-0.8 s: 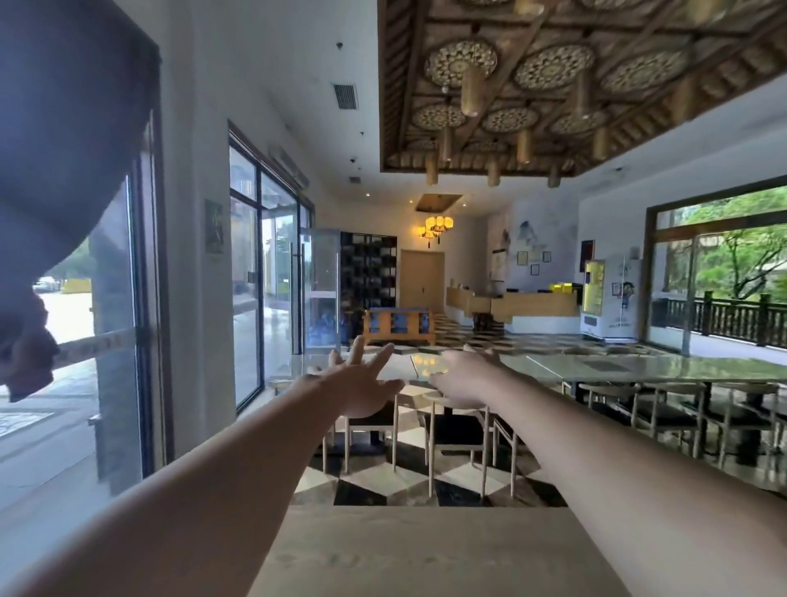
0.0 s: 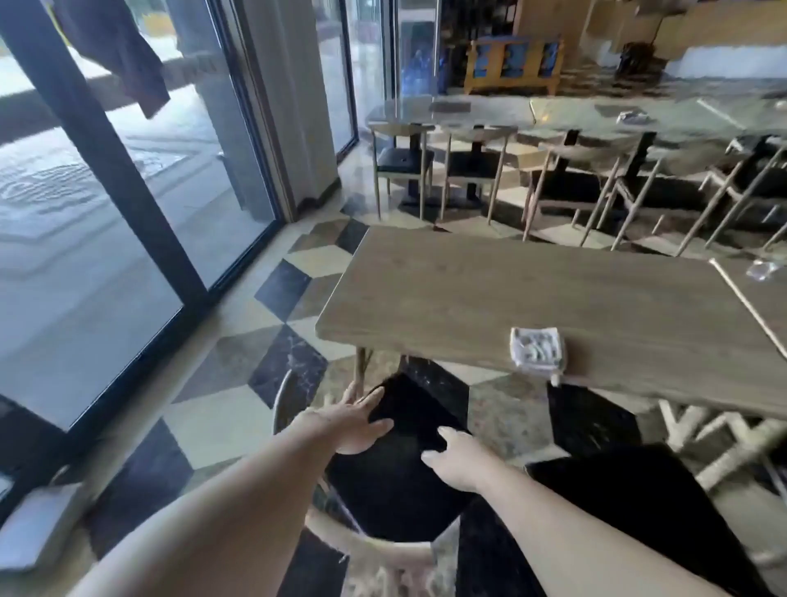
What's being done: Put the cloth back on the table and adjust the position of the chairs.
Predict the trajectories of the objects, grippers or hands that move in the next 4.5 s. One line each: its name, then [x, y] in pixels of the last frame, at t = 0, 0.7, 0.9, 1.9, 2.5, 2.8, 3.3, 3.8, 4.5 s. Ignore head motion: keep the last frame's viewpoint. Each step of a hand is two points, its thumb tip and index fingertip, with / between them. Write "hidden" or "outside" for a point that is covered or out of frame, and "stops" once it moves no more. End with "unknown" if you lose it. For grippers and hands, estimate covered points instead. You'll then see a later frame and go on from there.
wooden chair with black seat: [396, 465] [355, 443] [368, 443] [397, 445] [417, 427] [422, 417] [426, 407] [426, 411] [432, 407]
left hand: [391, 417]/[381, 381] [289, 417]/[276, 399] [291, 427]/[277, 406] [297, 432]/[291, 422] [337, 423]/[321, 419] [350, 408]/[333, 406] [363, 395]/[345, 394] [364, 394]/[347, 394] [481, 442]/[439, 440]
right hand: [424, 447]/[441, 423] [396, 518]/[405, 533] [401, 528]/[414, 553] [419, 519]/[429, 520] [482, 463]/[491, 471] [492, 436]/[501, 440] [499, 406]/[508, 411] [499, 404]/[509, 411] [607, 510]/[623, 514]

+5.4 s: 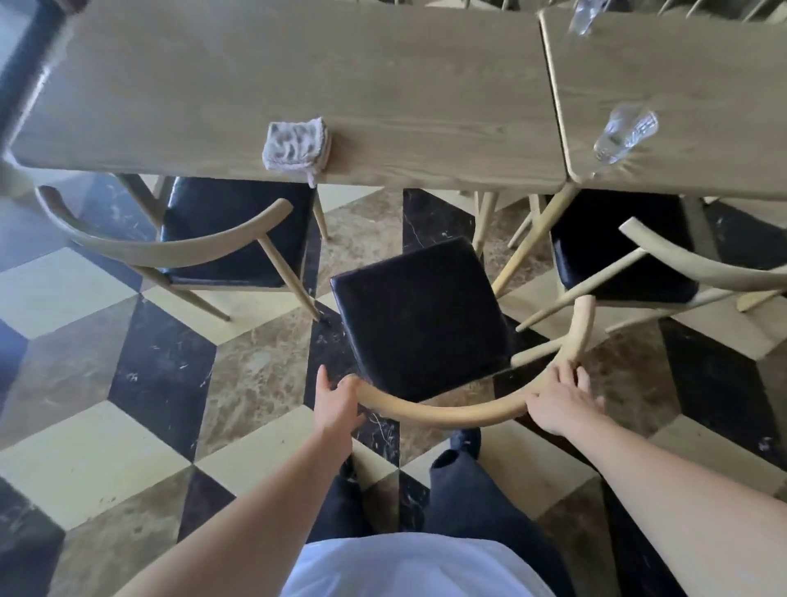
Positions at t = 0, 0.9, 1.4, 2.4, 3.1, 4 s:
wooden chair with black seat: [424, 329] [423, 334] [419, 326] [410, 290] [411, 286] [412, 270]
left hand: [355, 382]/[320, 363] [394, 381]/[376, 394] [376, 362]/[362, 362] [332, 251]/[319, 247] [340, 228]/[327, 236] [341, 227]/[315, 212]
right hand: [532, 386]/[551, 361] [546, 315]/[561, 331] [549, 304]/[554, 317] [498, 258]/[507, 270] [494, 239]/[504, 245] [453, 255]/[485, 241]

